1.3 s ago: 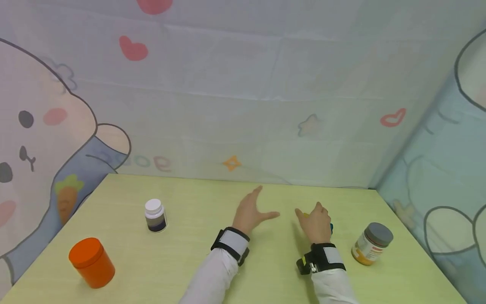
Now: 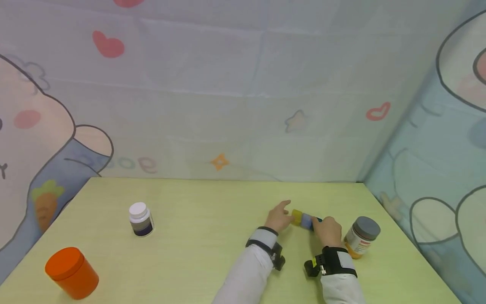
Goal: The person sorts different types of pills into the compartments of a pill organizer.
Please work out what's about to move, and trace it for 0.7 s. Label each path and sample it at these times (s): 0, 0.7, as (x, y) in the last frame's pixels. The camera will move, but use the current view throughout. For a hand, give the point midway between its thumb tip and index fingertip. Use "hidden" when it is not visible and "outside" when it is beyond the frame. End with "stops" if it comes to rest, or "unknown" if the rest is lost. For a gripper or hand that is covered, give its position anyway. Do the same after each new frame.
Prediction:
three-color pill organizer: (307, 221) (295, 221)
left hand: (294, 205) (282, 210)
right hand: (319, 217) (307, 217)

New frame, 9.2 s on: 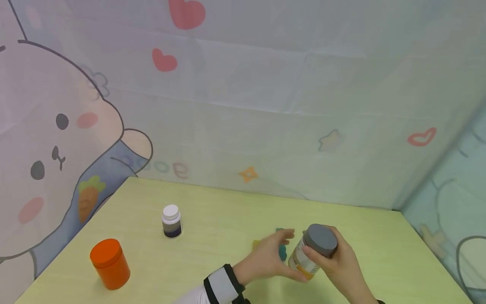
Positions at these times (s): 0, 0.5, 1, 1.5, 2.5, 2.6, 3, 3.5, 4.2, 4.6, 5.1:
gray pill bottle with white and orange label: (307, 259) (291, 275) (286, 287) (279, 296) (276, 296) (276, 297) (276, 298) (276, 297) stops
gray bottle cap with orange interior: (321, 240) (297, 252) (289, 268) (280, 282) stops
left hand: (302, 244) (307, 256) (300, 272) (290, 282) (291, 285) (292, 283) (294, 281) (293, 285) (292, 285) (294, 283) (290, 285)
right hand: (309, 230) (287, 242) (280, 256) (271, 267) (271, 265) (274, 265) (289, 267) (277, 267) (281, 264) (285, 266) (273, 264)

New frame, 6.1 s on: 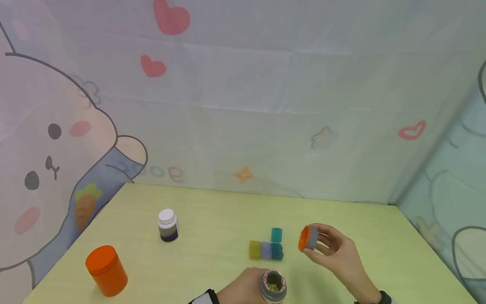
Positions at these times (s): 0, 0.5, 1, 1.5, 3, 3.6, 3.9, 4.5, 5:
gray pill bottle with white and orange label: (273, 288) (273, 288) (273, 287) (273, 288) (273, 286) (273, 286) (273, 286) (257, 247) (261, 238)
gray bottle cap with orange interior: (308, 238) (332, 236) (344, 254) (343, 270) stops
left hand: (287, 286) (286, 286) (287, 286) (287, 287) (286, 283) (285, 283) (285, 284) (269, 241) (268, 231)
right hand: (308, 230) (332, 228) (340, 242) (339, 260) (288, 237) (282, 241) stops

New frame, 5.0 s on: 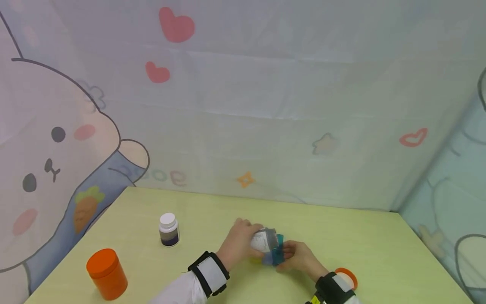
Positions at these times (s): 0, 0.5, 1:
gray pill bottle with white and orange label: (261, 242) (265, 248) (268, 250)

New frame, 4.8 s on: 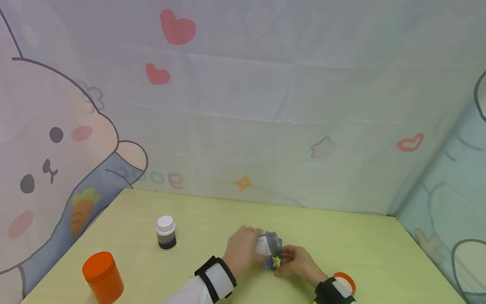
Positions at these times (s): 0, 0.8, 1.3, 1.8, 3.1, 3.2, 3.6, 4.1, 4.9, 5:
three-color pill organizer: (269, 263) (279, 247) (265, 258) stops
gray pill bottle with white and orange label: (264, 245) (266, 254) (275, 287) (272, 293) (271, 294) stops
gray bottle cap with orange interior: (344, 283) (344, 283) (344, 283) (344, 283) (342, 283) (341, 283) (345, 269) (327, 242) (279, 273) (276, 276)
left hand: (269, 240) (278, 244) (284, 278) (283, 287) stops

